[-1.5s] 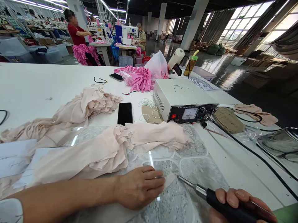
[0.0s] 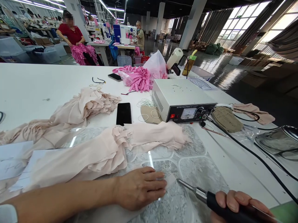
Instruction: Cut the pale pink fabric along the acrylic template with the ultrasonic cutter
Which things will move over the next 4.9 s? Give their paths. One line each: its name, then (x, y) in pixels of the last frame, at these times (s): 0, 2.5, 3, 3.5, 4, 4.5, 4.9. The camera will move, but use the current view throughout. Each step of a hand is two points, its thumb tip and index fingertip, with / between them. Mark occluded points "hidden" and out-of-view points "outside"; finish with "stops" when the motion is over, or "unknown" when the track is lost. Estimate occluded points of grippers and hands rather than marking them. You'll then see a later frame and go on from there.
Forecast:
black handheld ultrasonic cutter: hidden (228, 205) (223, 206) (218, 207) (240, 217) (239, 220) (229, 221)
pale pink fabric piece: (116, 215) (113, 216) (108, 222) (107, 222) (109, 217) (109, 217) (108, 220)

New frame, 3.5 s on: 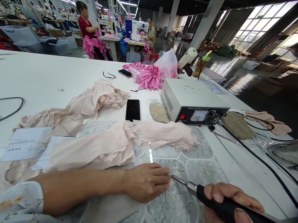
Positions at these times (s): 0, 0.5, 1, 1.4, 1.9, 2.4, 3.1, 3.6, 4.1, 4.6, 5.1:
black handheld ultrasonic cutter: (230, 209) (253, 221) outside (242, 222) outside outside outside outside outside (250, 218) (246, 217)
pale pink fabric piece: (116, 208) (119, 204) (119, 204) (117, 207) (117, 206) (124, 204) (136, 183) (138, 180) (137, 182) (132, 189) (132, 191)
left hand: (165, 191)/(169, 187) (166, 194)/(171, 187) (165, 195)/(170, 187) (165, 196)/(171, 187) (165, 194)/(171, 187) (166, 189)/(171, 187) (159, 182)/(162, 179) (160, 180)/(159, 176) (157, 180)/(156, 179) stops
right hand: (238, 205)/(239, 204) (251, 211)/(250, 208) (255, 217)/(254, 213) (253, 220)/(249, 216) (251, 217)/(247, 215) (248, 205)/(250, 202) (257, 202)/(253, 197) (256, 200)/(252, 194) (249, 199)/(248, 194) (248, 208)/(249, 203) (244, 207)/(245, 203)

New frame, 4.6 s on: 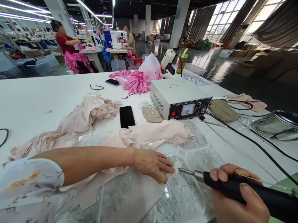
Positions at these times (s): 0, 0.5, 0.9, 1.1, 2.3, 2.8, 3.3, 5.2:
black handheld ultrasonic cutter: (242, 191) (239, 191) (236, 189) (236, 195) (226, 197) (222, 201) (220, 200) outside
pale pink fabric piece: (140, 195) (139, 197) (139, 197) (140, 196) (138, 197) (137, 199) (137, 200) (172, 199)
left hand: (162, 180)/(159, 182) (163, 180)/(159, 180) (162, 180)/(159, 181) (161, 179)/(160, 181) (161, 180)/(158, 183) (161, 183)/(158, 183) (160, 183)/(159, 184) (164, 213)/(168, 193)
right hand: (239, 183)/(239, 178) (236, 183)/(236, 179) (237, 183)/(237, 179) (241, 192)/(241, 186) (227, 189)/(226, 187) (225, 192)/(223, 191) (220, 193)/(220, 192) (288, 221)/(275, 211)

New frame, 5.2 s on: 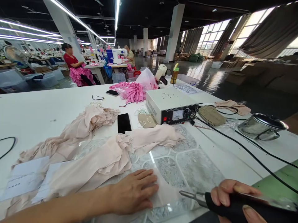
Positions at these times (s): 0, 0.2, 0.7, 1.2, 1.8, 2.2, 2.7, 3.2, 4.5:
black handheld ultrasonic cutter: (244, 208) (242, 201) (222, 184) (215, 181) (213, 175) (208, 173) (208, 170) (203, 173) hidden
pale pink fabric piece: (162, 196) (166, 203) (165, 207) (164, 211) (163, 211) (157, 209) (159, 204) (156, 205) (158, 201)
left hand: (154, 209)/(159, 190) (155, 215)/(161, 197) outside/(158, 209) outside/(155, 216) (148, 218)/(154, 215) (148, 199)/(154, 195) (149, 194)/(151, 195) (149, 196)/(151, 194) (151, 195)/(152, 193)
right hand: (244, 198)/(237, 193) (231, 189)/(227, 183) (207, 175)/(207, 171) (204, 173)/(204, 168) (201, 167)/(203, 164) (197, 165)/(198, 162) (197, 164)/(193, 159) (196, 166)/(196, 162) unknown

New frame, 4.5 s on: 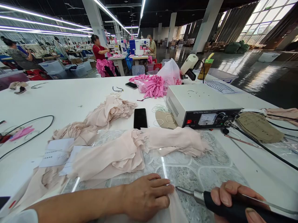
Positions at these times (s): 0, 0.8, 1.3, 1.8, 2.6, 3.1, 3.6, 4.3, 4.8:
black handheld ultrasonic cutter: hidden hidden (239, 210) outside outside outside outside outside outside
pale pink fabric piece: (171, 215) (171, 216) (171, 217) (173, 220) outside outside outside outside outside
left hand: (164, 205)/(165, 202) (164, 206)/(164, 203) (164, 206)/(164, 202) (166, 202)/(170, 202) (172, 207)/(183, 204) (177, 215)/(183, 208) (178, 215)/(182, 209) (177, 213)/(181, 209) outside/(183, 211)

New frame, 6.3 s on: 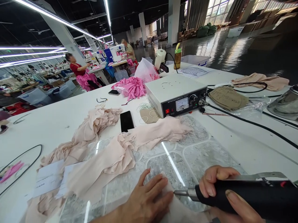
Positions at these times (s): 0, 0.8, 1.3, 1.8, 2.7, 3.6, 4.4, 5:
black handheld ultrasonic cutter: (242, 197) (237, 197) (258, 212) (250, 205) (244, 200) (252, 204) (261, 205) (260, 205)
pale pink fabric piece: (175, 213) (175, 213) (166, 202) (167, 205) (169, 212) (170, 212) (175, 212) (174, 211)
left hand: (168, 203)/(173, 194) (169, 204)/(174, 195) (162, 193)/(169, 188) (163, 196)/(169, 193) (170, 196)/(175, 195) (171, 199)/(172, 198) stops
right hand: (231, 184)/(223, 182) (218, 184)/(216, 184) (244, 194)/(237, 188) (232, 190)/(226, 184) (230, 185)/(224, 180) (234, 190)/(227, 183) (233, 189)/(226, 183) (228, 188)/(224, 183)

